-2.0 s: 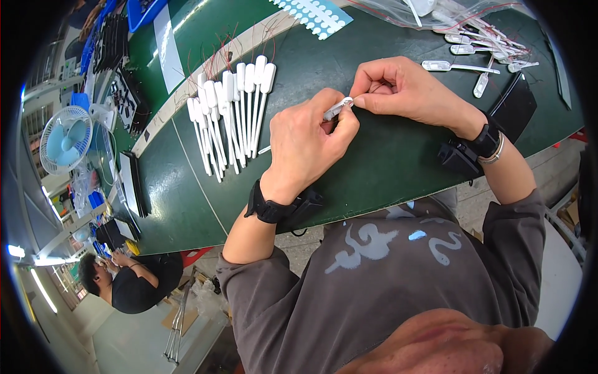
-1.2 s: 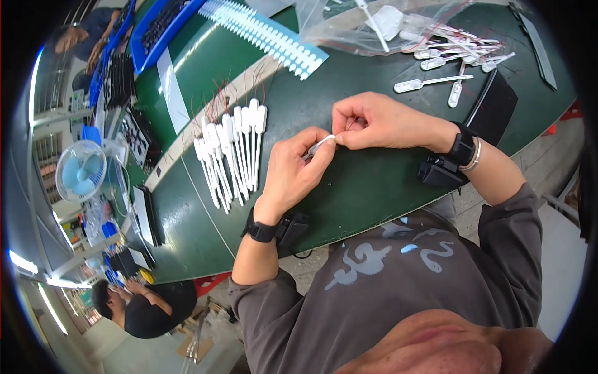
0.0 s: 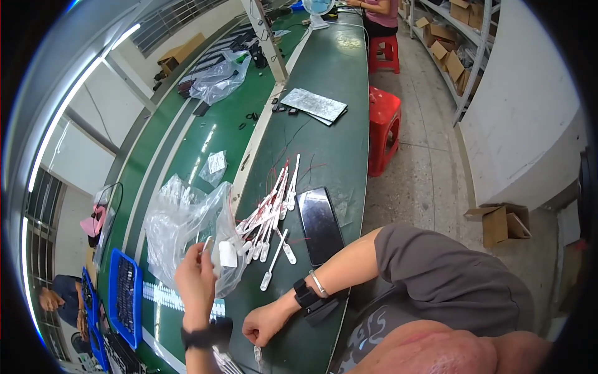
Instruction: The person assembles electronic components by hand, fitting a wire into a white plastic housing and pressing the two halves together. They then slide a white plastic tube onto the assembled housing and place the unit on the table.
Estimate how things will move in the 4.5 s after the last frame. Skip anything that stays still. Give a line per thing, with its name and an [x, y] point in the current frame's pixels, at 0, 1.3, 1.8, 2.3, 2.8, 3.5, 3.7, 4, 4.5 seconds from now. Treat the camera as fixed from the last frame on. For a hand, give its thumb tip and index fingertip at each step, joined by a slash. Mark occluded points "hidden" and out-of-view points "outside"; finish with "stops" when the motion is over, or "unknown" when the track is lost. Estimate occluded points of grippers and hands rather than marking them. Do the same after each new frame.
white plastic housing half with red wire: [259, 359] [257, 343] [258, 343] [255, 344] [256, 344] [261, 349] [261, 346] [262, 346] [257, 351]
white plastic housing cover half: [206, 244] [257, 340] [258, 340] [256, 342] [257, 340] [263, 345] [263, 343] [264, 343] [258, 348]
left hand: [202, 255]/[205, 255] [260, 346]/[246, 341] [262, 345]/[249, 339] [258, 348]/[244, 344] [256, 350]/[244, 346] [267, 350]/[256, 349] [264, 348]/[253, 346] [267, 348]/[254, 345] [265, 350]/[248, 344]
right hand: [262, 348]/[262, 345] [256, 327]/[263, 325] [258, 329]/[264, 326] [257, 337]/[260, 336] [263, 339]/[257, 338] [265, 343]/[257, 340] [266, 341]/[258, 337] [268, 341]/[259, 338] [262, 337]/[250, 336]

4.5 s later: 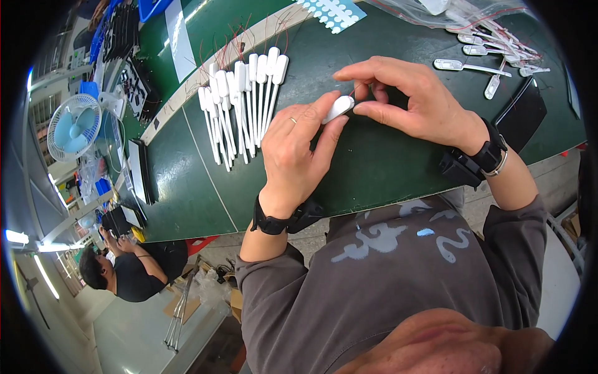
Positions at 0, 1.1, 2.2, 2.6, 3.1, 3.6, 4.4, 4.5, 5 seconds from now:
white plastic housing half with red wire: [333, 115] [341, 111] [337, 132] [336, 124] [339, 112] [335, 103] [335, 86] stops
white plastic housing cover half: [332, 111] [341, 109] [335, 130] [335, 120] [338, 109] [334, 99] [334, 83] stops
left hand: [337, 122]/[334, 96] [336, 109]/[343, 100] [339, 98]/[350, 78] [341, 115]/[347, 92] [345, 114]/[340, 100] [339, 111]/[333, 94] [297, 82]/[302, 76] [297, 83]/[302, 77] [261, 78]/[282, 70]
right hand: [365, 108]/[353, 91] [367, 107]/[364, 102] [374, 105]/[355, 92] [371, 114]/[357, 101] [365, 109]/[356, 95] [369, 101]/[360, 87] [363, 96]/[355, 93] [360, 98]/[354, 95] [360, 94]/[361, 96]

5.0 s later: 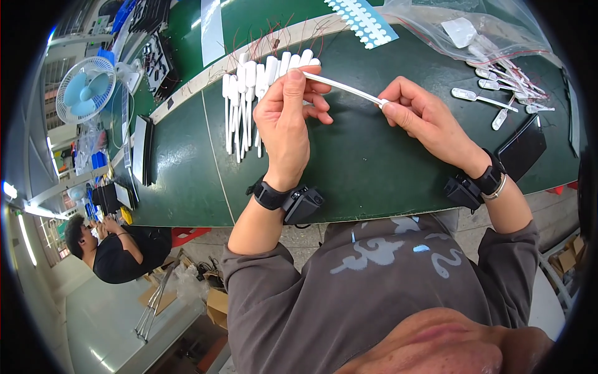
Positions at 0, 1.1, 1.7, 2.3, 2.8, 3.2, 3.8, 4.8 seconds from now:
white plastic housing half with red wire: [365, 97] [368, 117] [368, 117] [362, 115] [363, 112] [360, 112] [362, 110] [356, 119]
white plastic housing cover half: [365, 94] [361, 110] [364, 111] [359, 108] [360, 107] [358, 106] [359, 106] [354, 113]
left hand: [298, 73]/[317, 71] [353, 111]/[365, 102] [354, 105]/[357, 107] [348, 101]/[353, 103] [347, 101]/[351, 94] [346, 100]/[349, 90] [348, 108]/[355, 104] [342, 101]/[342, 107]
right hand: [385, 107]/[384, 109] [386, 112]/[387, 113] [389, 98]/[382, 115] [395, 113]/[374, 108] [394, 109]/[379, 106] [388, 116]/[375, 100] [390, 112]/[379, 96] [389, 119]/[377, 117]

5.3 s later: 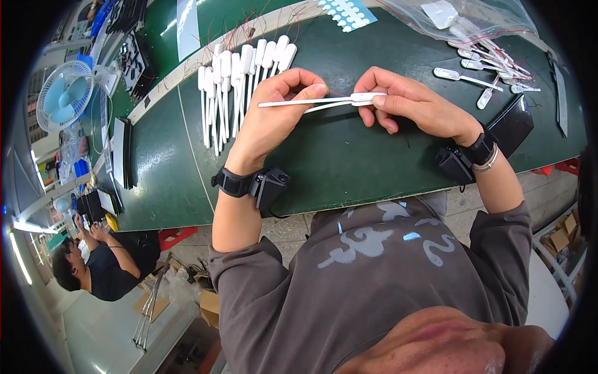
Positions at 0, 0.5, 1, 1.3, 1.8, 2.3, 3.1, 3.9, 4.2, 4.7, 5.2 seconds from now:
white plastic housing half with red wire: [337, 104] [335, 98] [341, 96] [343, 86] [348, 76] stops
white plastic housing cover half: [335, 99] [334, 94] [339, 100] [339, 94] [345, 89] [339, 87] [348, 87] [338, 74] [340, 68] [345, 72] [344, 73]
left hand: [324, 87]/[324, 89] [315, 83]/[318, 86] [308, 87]/[310, 75] [299, 87]/[302, 72] [295, 94]/[304, 82] [304, 93]/[298, 80] [316, 98]/[294, 98] [278, 65]/[284, 72] [279, 60]/[290, 67] [283, 61]/[280, 61] [279, 61]/[284, 55]
right hand: [373, 99]/[359, 101] [373, 90]/[350, 91] [371, 97]/[353, 96] [378, 88]/[363, 79] [384, 76]/[372, 64] [380, 82]/[366, 82] [387, 72]/[374, 61] [375, 77]/[364, 89] [374, 74]/[364, 95] [378, 77]/[370, 95] [374, 83]/[367, 94]

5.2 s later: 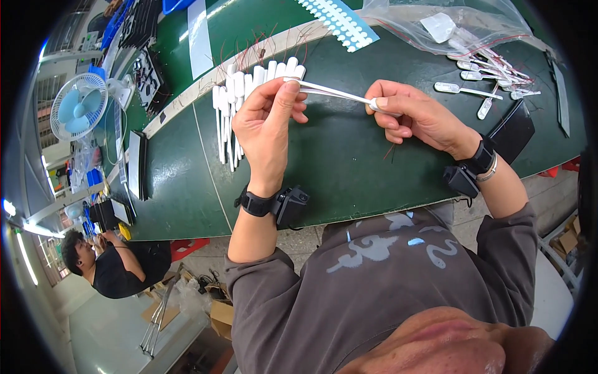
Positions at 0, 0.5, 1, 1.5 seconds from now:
left hand: [289, 85]/[293, 78] [283, 85]/[286, 71] [285, 86]/[283, 67] [292, 90]/[288, 69]

